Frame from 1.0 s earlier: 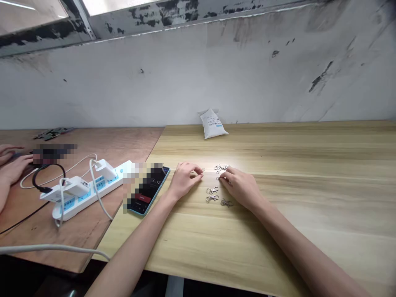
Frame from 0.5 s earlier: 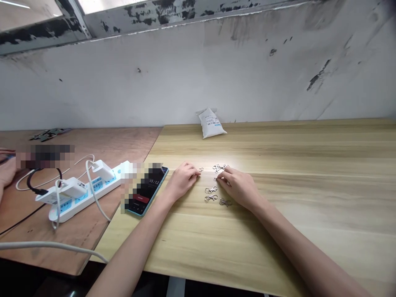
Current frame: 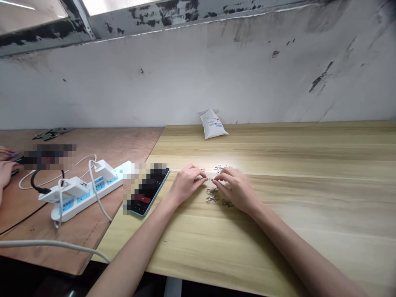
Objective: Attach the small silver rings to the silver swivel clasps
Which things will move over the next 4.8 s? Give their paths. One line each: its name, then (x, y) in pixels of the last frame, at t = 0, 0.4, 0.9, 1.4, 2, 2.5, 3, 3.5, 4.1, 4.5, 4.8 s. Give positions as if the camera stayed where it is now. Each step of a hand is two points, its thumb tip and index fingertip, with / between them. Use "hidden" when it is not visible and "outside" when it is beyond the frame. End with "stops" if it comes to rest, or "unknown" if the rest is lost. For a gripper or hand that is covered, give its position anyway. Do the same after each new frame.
silver swivel clasp: hidden hidden hidden hidden hidden hidden hidden (227, 174) (225, 178) (226, 181) (225, 183)
left hand: (207, 179)/(207, 179) (209, 178)/(212, 179) (214, 181)/(215, 181) (214, 178)/(214, 176) (209, 178)/(208, 182) (211, 180)/(210, 182) (209, 180)/(207, 183) (201, 172)/(201, 170) (202, 169)/(201, 172) (202, 171)/(203, 173) (204, 172)/(206, 170)
right hand: (216, 180)/(216, 183) (217, 180)/(217, 183) (214, 182)/(210, 181) (214, 179)/(209, 178) (218, 179)/(220, 185) (218, 177)/(222, 185) (223, 174)/(228, 185) (229, 175)/(228, 178) (227, 173)/(228, 179) (233, 182)/(230, 185) (232, 180)/(231, 185)

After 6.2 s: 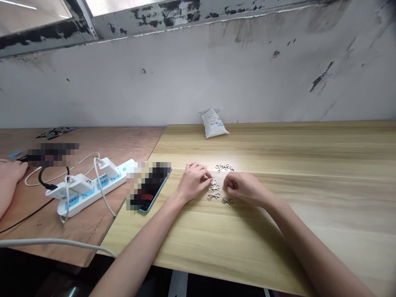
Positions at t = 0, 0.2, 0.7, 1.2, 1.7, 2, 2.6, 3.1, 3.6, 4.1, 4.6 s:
silver swivel clasp: (225, 186) (220, 180) (220, 182) (219, 179) (218, 176) (217, 173) (216, 175) (215, 178) (217, 176) (211, 180) (211, 180)
left hand: (212, 179)/(210, 181) (212, 180)/(210, 181) (218, 182)/(217, 182) (217, 175)/(215, 176) (217, 177)/(214, 174) (215, 173)/(215, 173) (213, 176)/(214, 178) (214, 178)/(219, 171) (214, 176)/(214, 177) (208, 179)/(208, 180) (209, 172)/(207, 168)
right hand: (231, 187)/(228, 190) (225, 181)/(221, 181) (220, 179)/(217, 175) (216, 178)/(212, 182) (215, 178)/(212, 182) (217, 176)/(213, 183) (218, 176)/(220, 187) (216, 177)/(219, 187) (219, 176)/(221, 187) (233, 168)/(232, 165) (231, 171)/(229, 172)

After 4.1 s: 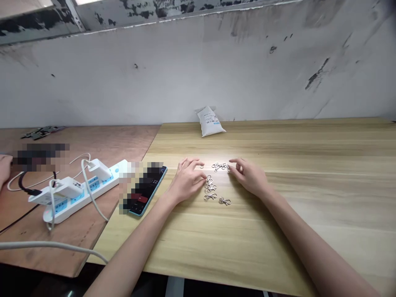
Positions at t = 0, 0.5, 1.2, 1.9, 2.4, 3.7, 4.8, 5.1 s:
silver swivel clasp: (226, 168) (223, 168) (227, 167) (228, 168) (226, 170) (211, 172) stops
small silver ring: hidden hidden (210, 168) (204, 171) (200, 173) (207, 172) stops
left hand: (204, 179)/(205, 180) (206, 171)/(204, 168) (211, 169)/(210, 171) (196, 170)/(195, 174) (199, 172)/(199, 175) (207, 174)/(209, 173) (209, 173)/(209, 175) (210, 175)/(209, 169)
right hand: (230, 167)/(229, 164) (228, 170)/(226, 171) (232, 167)/(231, 171) (232, 169)/(228, 170) (231, 170)/(227, 172) (215, 176)/(212, 177) (211, 176)/(207, 176) (214, 175)/(207, 175)

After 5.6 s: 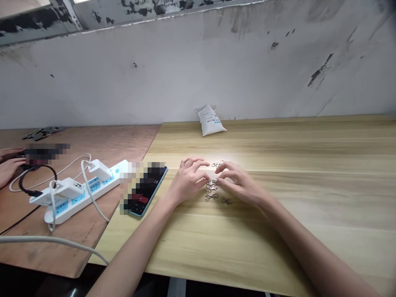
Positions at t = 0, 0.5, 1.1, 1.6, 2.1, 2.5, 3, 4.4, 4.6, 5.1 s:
small silver ring: hidden (191, 167) (191, 168) (194, 168) (196, 170) (200, 170) (206, 169) (206, 174) (206, 174) (209, 174)
left hand: (209, 180)/(208, 182) (189, 175)/(189, 171) (192, 171)/(192, 168) (193, 170)/(193, 172) (195, 171)/(195, 171) (200, 170)/(201, 172) (206, 170)/(207, 171) (205, 174)/(207, 175) (206, 173)/(208, 174) (208, 175)/(210, 176)
right hand: (218, 179)/(217, 186) (220, 174)/(217, 175) (223, 173)/(215, 172) (218, 175)/(217, 176) (220, 172)/(220, 176) (219, 173)/(219, 177) (219, 174)/(218, 177) (215, 175)/(216, 177) stops

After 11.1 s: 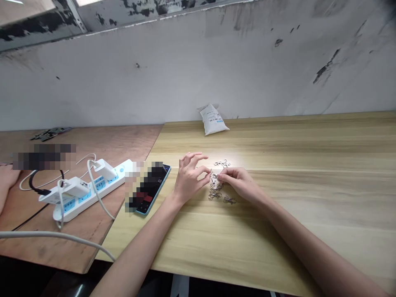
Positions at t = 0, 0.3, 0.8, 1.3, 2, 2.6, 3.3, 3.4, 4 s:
right hand: (217, 175)/(220, 184) (217, 175)/(221, 184) (218, 175)/(222, 183) (219, 176)/(221, 185) (221, 175)/(223, 186) (220, 178)/(226, 188) (221, 176)/(224, 188) (220, 176)/(224, 187) (226, 165)/(218, 169)

